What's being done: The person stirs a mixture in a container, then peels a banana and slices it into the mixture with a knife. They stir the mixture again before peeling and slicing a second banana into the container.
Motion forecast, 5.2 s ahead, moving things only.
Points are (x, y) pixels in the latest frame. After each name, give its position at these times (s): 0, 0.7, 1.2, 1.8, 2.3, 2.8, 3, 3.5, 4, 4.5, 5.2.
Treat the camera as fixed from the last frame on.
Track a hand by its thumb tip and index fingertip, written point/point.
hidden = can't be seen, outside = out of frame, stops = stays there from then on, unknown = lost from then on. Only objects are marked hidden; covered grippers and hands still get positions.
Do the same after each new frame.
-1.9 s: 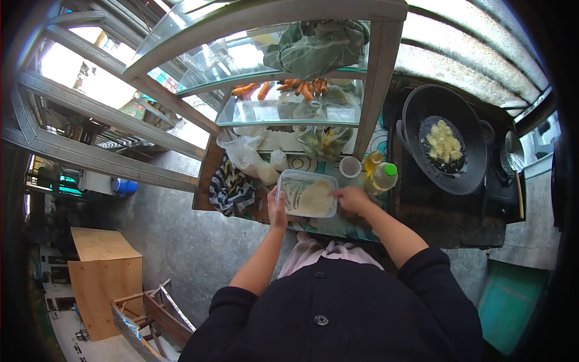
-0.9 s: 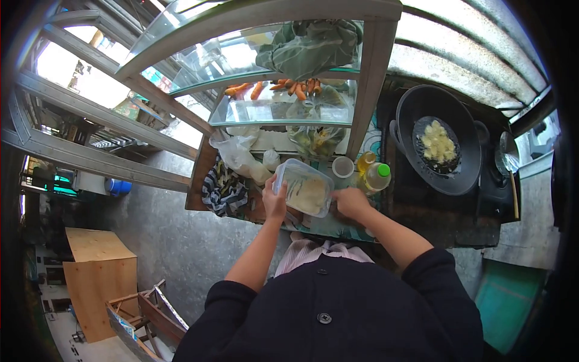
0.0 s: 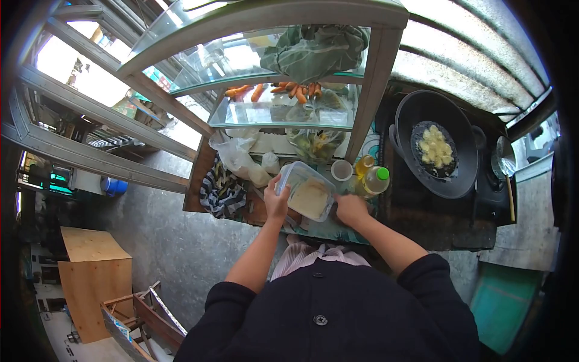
metal spoon: (330, 199) (320, 189) (330, 199) (325, 213) (327, 209) (323, 212) (328, 197) (325, 214) (325, 210) (326, 219) (331, 223)
left hand: (288, 186)/(279, 175) (287, 188)/(280, 177) (286, 193)/(278, 180) (284, 192)/(274, 181) (284, 198)/(274, 186) (282, 199)/(272, 188) (279, 201)/(271, 190) (281, 202)/(270, 192) (278, 201)/(271, 187) (283, 203)/(276, 188) (282, 204)/(277, 192)
right hand: (343, 203)/(335, 195) (334, 197)/(325, 187) (341, 210)/(334, 201) (336, 216)/(332, 214) (338, 213)/(331, 208) (332, 218)/(325, 214) (340, 209)/(332, 201) (337, 217)/(331, 214) (333, 215)/(329, 212) (336, 220)/(330, 220) (341, 232)/(338, 229)

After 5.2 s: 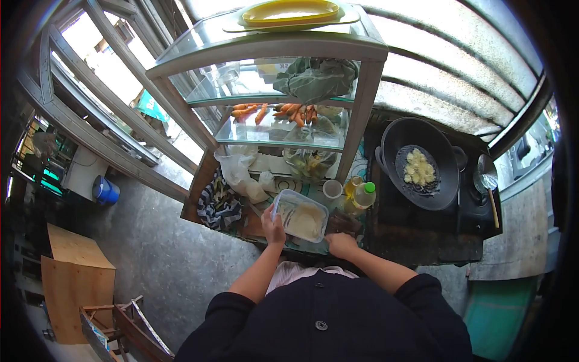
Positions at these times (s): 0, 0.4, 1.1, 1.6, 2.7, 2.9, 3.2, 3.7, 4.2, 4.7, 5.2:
metal spoon: (321, 237) (327, 227) (324, 234) (317, 233) (331, 204) stops
left hand: (278, 215)/(273, 205) (283, 208)/(280, 199) (287, 200)/(286, 192) (277, 196)/(277, 195) (307, 168)/(307, 163) (312, 169)/(308, 164) (315, 169)/(315, 167) (320, 178)/(316, 169) (321, 165)/(314, 164) (323, 171)/(314, 163) (311, 163)/(306, 158)
right hand: (331, 243)/(329, 242) (338, 230)/(333, 227) (331, 237)/(328, 235) (321, 233)/(321, 233) (335, 266)/(331, 269) (333, 275)/(329, 277) (343, 272)/(340, 272) (375, 271)/(371, 271) (388, 275)/(384, 275) (388, 274)/(386, 274) (393, 283)/(391, 283)

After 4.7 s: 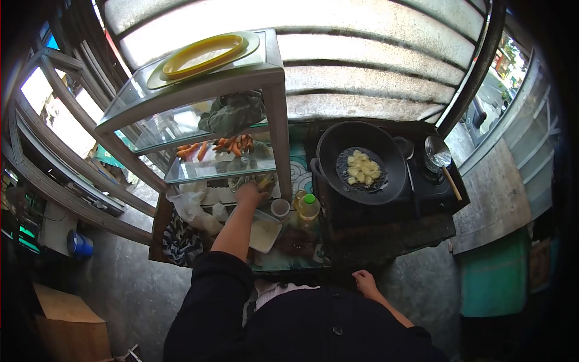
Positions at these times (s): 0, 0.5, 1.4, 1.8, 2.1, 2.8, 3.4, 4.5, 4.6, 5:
small yellow banana: hidden hidden hidden hidden hidden hidden (211, 215) (138, 248) (140, 252) (144, 243)
left hand: (265, 193)/(256, 187) (258, 187)/(253, 183) (267, 179)/(264, 179) (264, 177)/(266, 179) (277, 179)/(275, 183) (277, 184)/(273, 186) (201, 209)/(199, 201) (133, 239)/(138, 235) (135, 240)/(139, 239) (139, 235)/(145, 234)
right hand: (355, 274)/(353, 275) (363, 281)/(362, 282) (366, 271)/(364, 273) (357, 263)/(356, 265) (352, 254)/(350, 255) (350, 246)/(348, 247) (313, 234)/(312, 233) (159, 256)/(161, 254) (192, 270)/(193, 266) (233, 262)/(232, 256)

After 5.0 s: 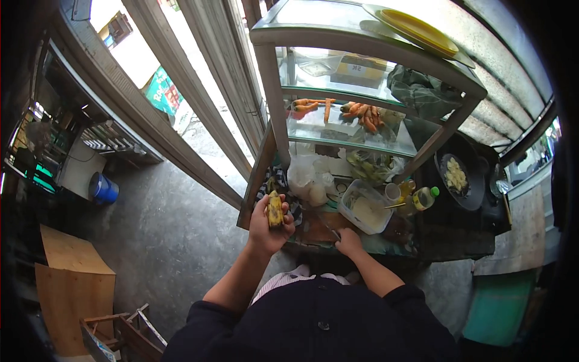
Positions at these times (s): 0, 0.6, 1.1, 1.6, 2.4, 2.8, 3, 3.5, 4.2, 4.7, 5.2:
small yellow banana: (275, 210) (298, 187) (290, 197) (288, 203) (311, 216) (287, 237) (259, 244) (257, 214) (266, 195) (255, 191) (251, 198)
kitchen knife: (331, 230) (303, 211) (267, 222) (263, 231) (319, 193) (300, 174) (285, 174) (270, 190) (251, 211) (240, 204) (243, 172)
left hand: (267, 197)/(281, 197) (286, 177)/(303, 176) (278, 180)/(299, 185) (274, 189)/(294, 191) (286, 201)/(324, 203) (281, 248)/(297, 206) (252, 253)/(270, 223) (249, 211)/(264, 204) (258, 195)/(273, 193) (247, 196)/(261, 188) (246, 204)/(259, 196)
right hand: (341, 240)/(339, 233) (329, 230)/(327, 204) (307, 241)/(299, 207) (303, 248)/(291, 221) (338, 216)/(324, 200) (312, 194)/(301, 178) (289, 186)/(283, 175) (288, 200)/(282, 188) (279, 226)/(271, 203) (270, 218)/(261, 200) (268, 192)/(263, 176)

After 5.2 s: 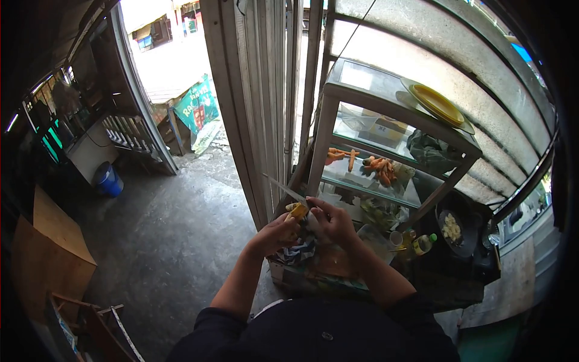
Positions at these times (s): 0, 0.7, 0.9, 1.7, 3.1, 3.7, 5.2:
small yellow banana: (295, 215) (290, 210) (296, 206) (297, 208) (299, 222) (295, 225) (331, 259)
kitchen knife: (291, 193) (304, 220) (279, 222) (302, 185) hidden hidden (341, 280)
left hand: (292, 218)/(299, 216) (286, 201)/(299, 208) (291, 195)/(305, 201) (286, 195)/(301, 203) (303, 231)/(305, 223) (300, 234)/(301, 229) (334, 262)/(328, 252)
right hand: (314, 211)/(311, 198) (313, 226)/(312, 205) (303, 236)/(303, 210) (316, 203)/(313, 191) (310, 228)/(304, 228) (309, 225)/(302, 228) (342, 284)/(345, 287)

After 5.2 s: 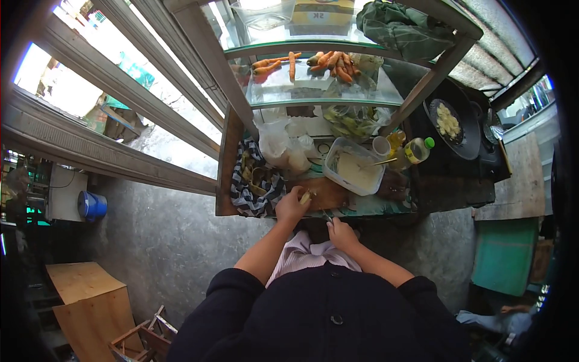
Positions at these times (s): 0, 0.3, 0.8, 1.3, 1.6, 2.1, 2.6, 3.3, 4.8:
kitchen knife: (327, 217) (325, 216) (331, 217) (334, 217) (332, 217) (331, 213) (341, 211) (338, 204) (342, 206)
left hand: (310, 200)/(300, 189) (310, 201)/(301, 190) (313, 203)/(303, 195) (310, 206)/(301, 200) (313, 204)/(303, 200) (312, 204)/(303, 198) (314, 204)/(304, 205) stops
right hand: (329, 224)/(334, 225) (328, 224)/(333, 227) (332, 225)/(337, 227) (336, 224)/(341, 226) (335, 225)/(340, 225) (340, 217)/(346, 216) (352, 213)/(356, 209) (350, 208)/(353, 205) (355, 211)/(358, 207)

